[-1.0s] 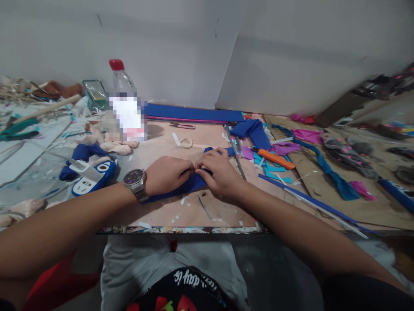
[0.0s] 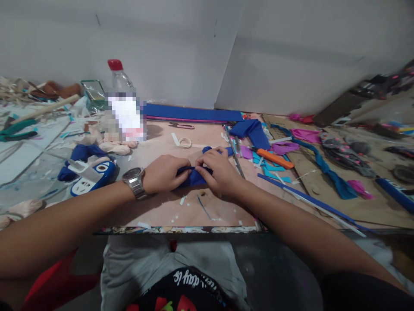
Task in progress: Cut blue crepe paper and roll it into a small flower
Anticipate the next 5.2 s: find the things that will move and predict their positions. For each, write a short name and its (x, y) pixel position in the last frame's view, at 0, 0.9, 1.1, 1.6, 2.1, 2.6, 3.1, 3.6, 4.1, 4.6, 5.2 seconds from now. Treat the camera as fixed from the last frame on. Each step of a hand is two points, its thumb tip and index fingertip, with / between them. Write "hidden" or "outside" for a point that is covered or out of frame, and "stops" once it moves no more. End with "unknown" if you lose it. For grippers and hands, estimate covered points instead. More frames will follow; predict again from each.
blue crepe paper strip: (194, 178) (183, 184) (182, 186) (182, 186) (184, 186) (193, 180) (193, 179) (192, 179) (192, 182) (186, 183) (185, 183)
left hand: (189, 171)/(187, 174) (186, 172)/(193, 179) (187, 173)/(190, 180) (195, 175)/(187, 180) (194, 174)/(187, 180) (192, 171)/(192, 175) (190, 170)/(191, 174) (191, 170)/(192, 174) (193, 171)/(192, 177) (194, 173)/(191, 182) (194, 171)/(190, 178)

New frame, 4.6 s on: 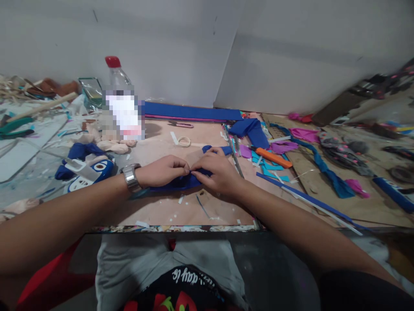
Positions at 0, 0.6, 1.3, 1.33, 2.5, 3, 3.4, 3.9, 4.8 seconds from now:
blue crepe paper strip: (185, 182) (184, 181) (185, 180) (185, 180) (185, 180) (184, 180) (192, 176) (192, 177) (185, 169)
left hand: (192, 172)/(189, 181) (193, 170)/(188, 177) (183, 173)/(190, 178) (183, 173)/(190, 179) (185, 175)/(194, 179) (194, 169)/(188, 178) (190, 171)/(187, 176) (190, 171)/(184, 174) (168, 138)/(163, 145)

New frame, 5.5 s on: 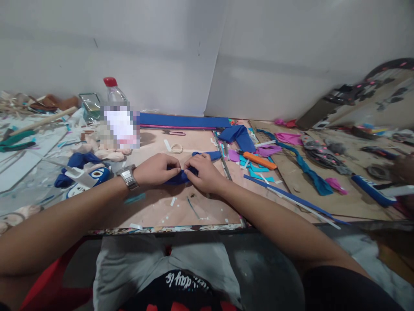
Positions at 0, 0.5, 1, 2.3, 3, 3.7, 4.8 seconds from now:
blue crepe paper strip: (180, 178) (180, 183) (175, 189) (178, 183) (182, 178) (182, 178) (176, 188)
left hand: (181, 171)/(179, 176) (181, 176)/(176, 183) (181, 179)/(175, 185) (182, 174)/(176, 181) (180, 172)/(179, 173) (178, 172)/(175, 174) (178, 177)/(178, 182)

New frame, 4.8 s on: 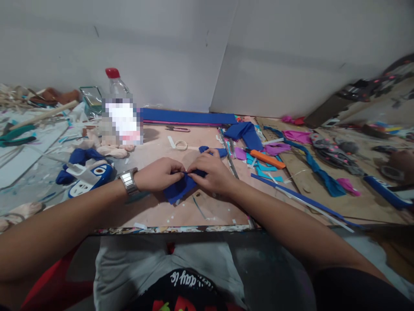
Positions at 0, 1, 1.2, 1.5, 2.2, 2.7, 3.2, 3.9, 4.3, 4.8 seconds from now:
blue crepe paper strip: (181, 187) (181, 187) (181, 187) (184, 184) stops

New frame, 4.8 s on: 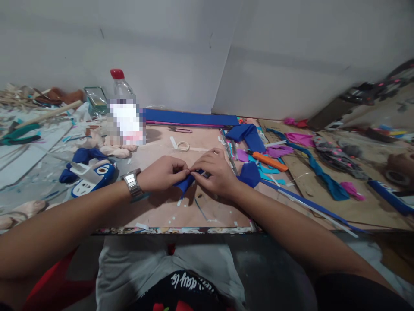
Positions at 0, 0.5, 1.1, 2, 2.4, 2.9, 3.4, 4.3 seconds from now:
left hand: (192, 172)/(184, 181) (188, 175)/(185, 178) (190, 173)/(184, 177) (189, 173)/(185, 180) (190, 173)/(187, 179) (192, 170)/(187, 177) (190, 170)/(189, 174) (192, 168)/(189, 174)

